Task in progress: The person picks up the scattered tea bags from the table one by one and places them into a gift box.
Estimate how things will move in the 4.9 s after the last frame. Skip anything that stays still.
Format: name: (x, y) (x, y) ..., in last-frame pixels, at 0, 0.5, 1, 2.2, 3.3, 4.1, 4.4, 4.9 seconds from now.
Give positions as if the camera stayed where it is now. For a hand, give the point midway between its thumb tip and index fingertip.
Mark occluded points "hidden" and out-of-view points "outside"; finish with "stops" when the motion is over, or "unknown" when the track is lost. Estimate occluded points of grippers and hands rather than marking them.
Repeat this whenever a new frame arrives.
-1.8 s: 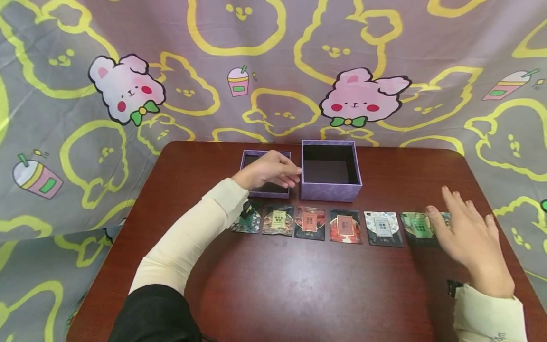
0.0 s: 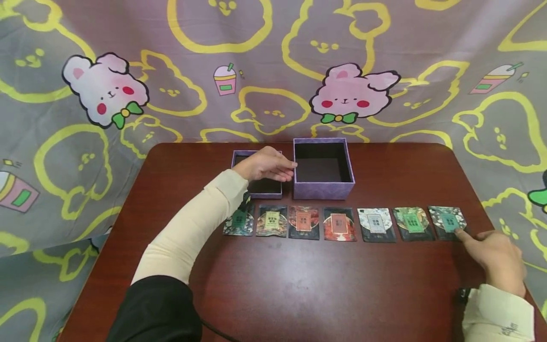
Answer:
teal tea bag: (449, 222) (449, 223) (457, 223) (448, 197) (378, 167) (325, 158) (318, 160) (310, 176)
right hand: (471, 236) (462, 242) (473, 243) (471, 210) (398, 177) (345, 165) (337, 168) (346, 165)

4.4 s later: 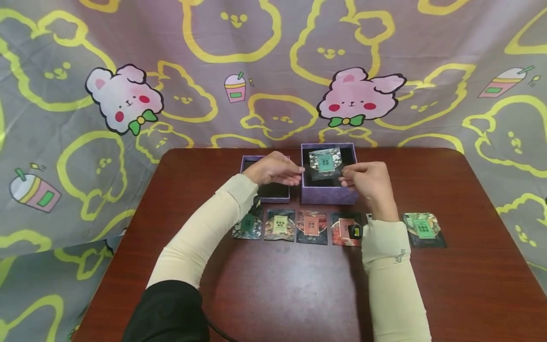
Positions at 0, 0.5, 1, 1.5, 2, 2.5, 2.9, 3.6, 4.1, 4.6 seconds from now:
teal tea bag: (326, 163) (318, 178) stops
right hand: (344, 171) (354, 167) (372, 169) (393, 176) (416, 194) (428, 209) (438, 221) (439, 237) (441, 242) (442, 243)

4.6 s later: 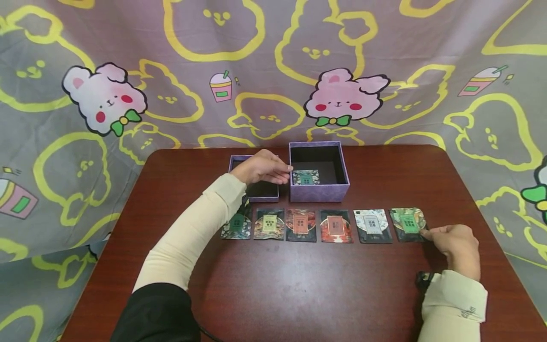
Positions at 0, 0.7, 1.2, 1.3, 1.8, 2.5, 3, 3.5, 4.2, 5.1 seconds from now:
light green tea bag: (409, 224) (416, 220) (419, 205) (417, 201) (391, 186) (347, 168) (323, 162) (307, 178) stops
right hand: (425, 238) (440, 232) (439, 216) (436, 212) (411, 195) (367, 175) (341, 167) (358, 172) (384, 190) (387, 209)

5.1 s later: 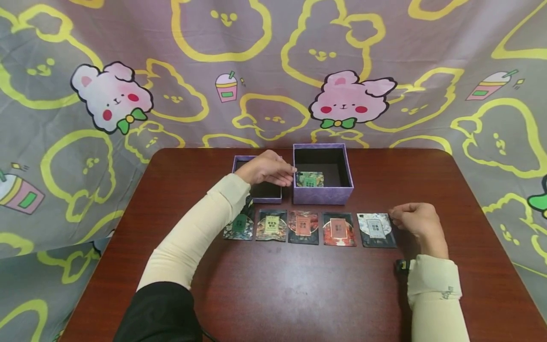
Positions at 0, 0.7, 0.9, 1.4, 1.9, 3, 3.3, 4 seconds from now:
white tea bag: (376, 229) (376, 229) (376, 229) (376, 230) (376, 231) (383, 220) (382, 209) (367, 177)
right hand: (392, 213) (386, 219) (386, 220) (386, 220) (386, 218) (398, 205) (397, 194) (379, 163)

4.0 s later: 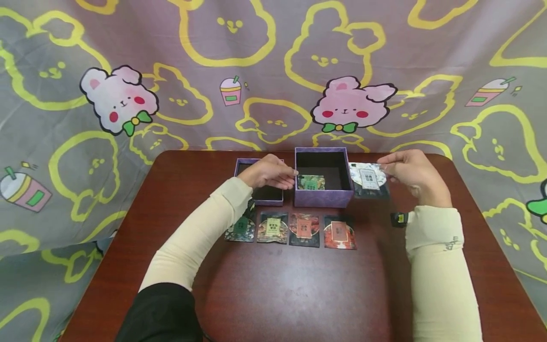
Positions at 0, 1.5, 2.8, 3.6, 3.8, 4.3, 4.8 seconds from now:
white tea bag: (368, 180) (310, 183) stops
right hand: (380, 166) (340, 155) (369, 191) (357, 218) (354, 219) stops

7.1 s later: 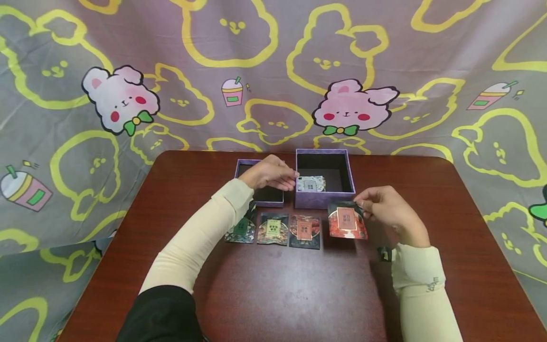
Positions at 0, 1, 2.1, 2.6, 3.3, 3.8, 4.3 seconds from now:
red and black tea bag: (347, 219) (340, 198) (323, 179) (321, 173) (311, 186) stops
right hand: (358, 205) (350, 184) (335, 165) (333, 159) (332, 160) (332, 170) (330, 194)

